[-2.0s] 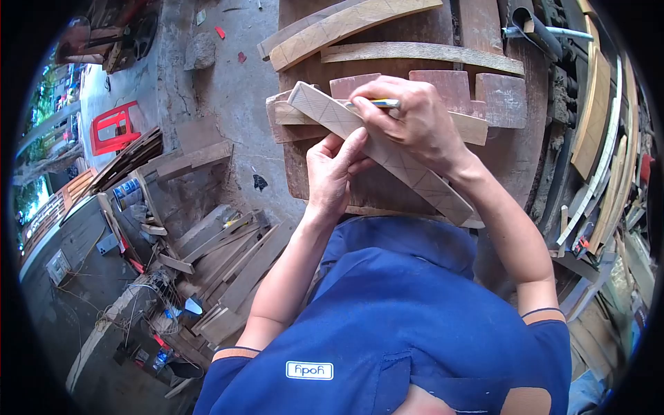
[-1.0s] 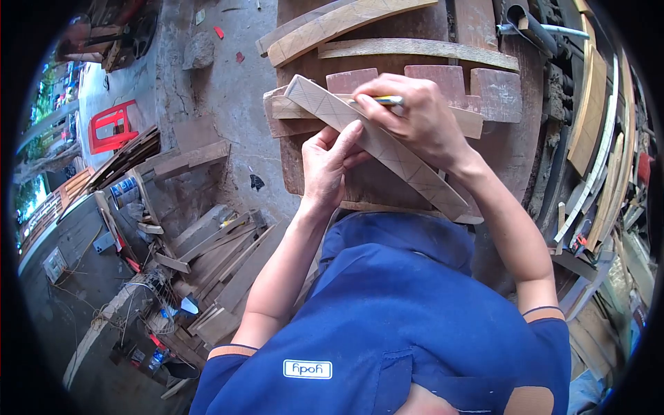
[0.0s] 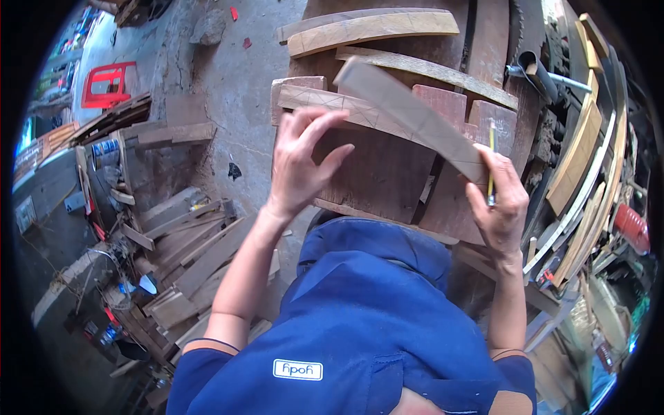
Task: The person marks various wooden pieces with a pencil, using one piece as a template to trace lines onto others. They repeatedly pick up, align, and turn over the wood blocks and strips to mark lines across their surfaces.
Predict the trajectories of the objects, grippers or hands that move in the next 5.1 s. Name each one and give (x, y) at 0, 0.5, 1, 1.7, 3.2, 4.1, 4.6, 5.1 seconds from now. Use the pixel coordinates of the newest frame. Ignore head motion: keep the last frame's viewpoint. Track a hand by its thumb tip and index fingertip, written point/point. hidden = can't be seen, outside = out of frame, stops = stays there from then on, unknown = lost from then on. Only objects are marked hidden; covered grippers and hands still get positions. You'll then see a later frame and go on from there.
yellow and black pencil: (492, 164) (511, 146) (479, 111) (478, 99) (482, 97) (395, 90) (389, 95) (403, 91)
curved wooden strip with pencil crosses: (417, 117) (446, 106) (410, 132) (413, 123) (412, 123) (420, 121) stops
left hand: (345, 146)/(345, 113) (326, 112)/(342, 79) (324, 136)/(338, 132) (357, 134)/(364, 129) (360, 129)/(368, 126) stops
right hand: (473, 183)/(480, 146) (493, 168)/(500, 133) (482, 147)/(464, 110) (477, 129)/(459, 96) (480, 134)/(461, 89) (380, 94)/(378, 91) (376, 102)/(377, 97) (389, 98)/(392, 94)

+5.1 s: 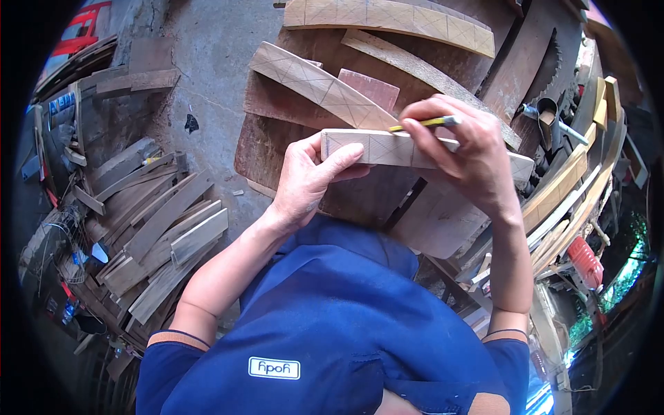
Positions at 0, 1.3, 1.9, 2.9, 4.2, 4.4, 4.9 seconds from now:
yellow and black pencil: (425, 123) (457, 234) (427, 215) (427, 214) (422, 155) (416, 149) (425, 178)
curved wooden strip with pencil crosses: (425, 151) (388, 178) (384, 171) stops
left hand: (356, 146)/(363, 138) (340, 154)/(349, 143) (373, 165)/(379, 160) (377, 159)/(379, 155) (371, 156)/(376, 144) (378, 160)/(381, 148) (377, 160)/(379, 147)
right hand: (406, 126)/(411, 121) (426, 246)/(449, 224) (389, 234)/(422, 218) (389, 236)/(423, 217) (417, 154)/(413, 136) (410, 147)/(407, 131) (419, 175)/(417, 160)

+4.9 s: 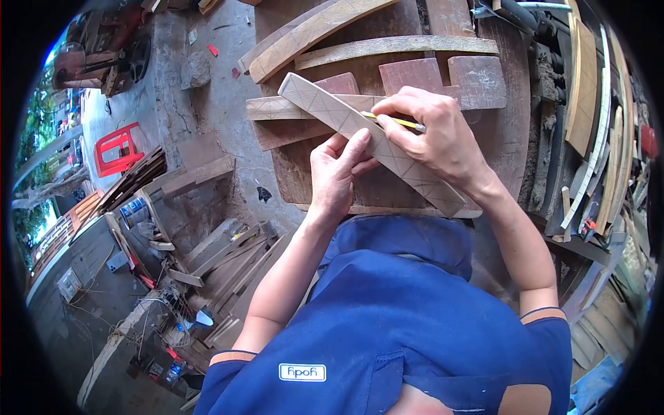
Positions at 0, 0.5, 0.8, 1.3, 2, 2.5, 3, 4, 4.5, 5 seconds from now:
yellow and black pencil: (394, 121) (394, 123) (379, 117) (375, 109) (453, 141) (489, 85) (475, 49) (485, 66) (472, 98) (466, 109)
curved wooden strip with pencil crosses: (373, 141) (374, 142) (374, 143) (375, 143) (360, 152) (410, 136) (410, 119) (416, 129) (383, 139) (380, 139)
curved tan wooden strip with pencil lines: (344, 107) (344, 107) (344, 107) (344, 107) (344, 107) (344, 107) (344, 107) (317, 101) (308, 96) (308, 96)
left hand: (361, 134)/(365, 125) (360, 132)/(364, 127) (363, 134)/(367, 126) (363, 134)/(367, 129) (354, 160)/(362, 143) (357, 155)/(361, 139) (369, 148)/(375, 138) (299, 116)/(318, 82) (301, 148)/(297, 138) (318, 143)/(323, 140)
right hand: (382, 121)/(381, 112) (385, 122)/(382, 111) (370, 116)/(367, 105) (366, 109)/(364, 98) (438, 189)/(434, 144) (504, 128)/(476, 93) (504, 89)/(463, 59) (504, 104)/(474, 76) (486, 141)/(460, 107) (473, 157)/(451, 118)

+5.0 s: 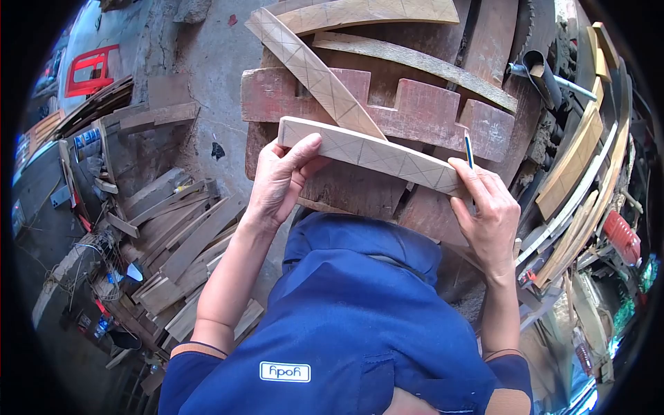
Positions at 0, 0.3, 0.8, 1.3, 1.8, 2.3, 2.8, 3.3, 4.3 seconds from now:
yellow and black pencil: (470, 156) (470, 162) (470, 154) (471, 149) (471, 149) (470, 148) (506, 152) (384, 118) (379, 124)

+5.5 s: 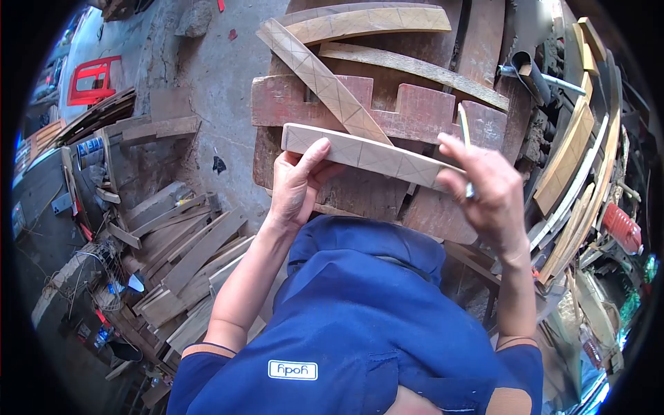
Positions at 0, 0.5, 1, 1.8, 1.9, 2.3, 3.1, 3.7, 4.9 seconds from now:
yellow and black pencil: (466, 145) (494, 207) (468, 221) (434, 166) (435, 166) (436, 165) (439, 161) (477, 159) (399, 116)
curved wooden strip with pencil crosses: (384, 159) (449, 137) (423, 156) (373, 135) (374, 134) (374, 132) (376, 131) (382, 137) (385, 139)
curved tan wooden strip with pencil lines: (327, 87) (337, 98) (331, 101) (325, 100) stops
left hand: (321, 144)/(325, 135) (320, 132)/(334, 90) (343, 125)/(349, 98) (371, 136)/(375, 132) (371, 134)/(375, 131) (371, 134)/(373, 132) (377, 130)/(381, 133) stops
right hand: (438, 178)/(444, 137) (460, 219)/(480, 194) (435, 229)/(458, 208) (404, 193)/(424, 163) (403, 194)/(425, 160) (406, 194)/(427, 158) (411, 192)/(430, 154) (443, 176)/(462, 138) (389, 112)/(387, 109)

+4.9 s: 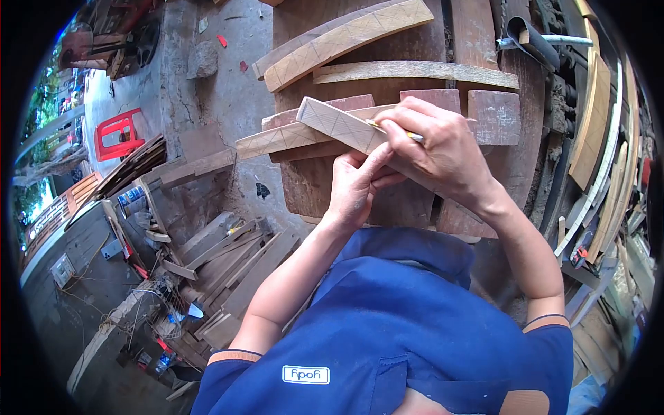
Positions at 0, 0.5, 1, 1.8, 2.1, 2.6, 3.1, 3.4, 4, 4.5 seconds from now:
yellow and black pencil: (396, 132) (394, 122) (402, 126) (391, 119) (435, 147) (477, 182) (527, 191) (522, 181) (490, 149) (482, 162)
curved wooden strip with pencil crosses: (394, 154) (395, 154) (396, 154) (397, 155) (399, 154) (402, 144) (480, 135) (450, 169) (423, 178) (413, 180)
left hand: (382, 146)/(393, 144) (384, 145)/(394, 142) (385, 145)/(394, 141) (387, 145)/(395, 142) (386, 144)/(395, 142) (415, 171)/(418, 156) (335, 146)/(345, 113) (331, 144)/(353, 118) (348, 179)/(362, 169) (369, 180)/(371, 167)
right hand: (383, 133)/(384, 127) (385, 133)/(381, 117) (394, 129)/(390, 120) (386, 122)/(379, 116) (425, 145)/(420, 136) (449, 208)/(465, 171) (502, 207)/(519, 178) (506, 208)/(512, 177) (490, 192)/(480, 158) (477, 200)/(471, 166)

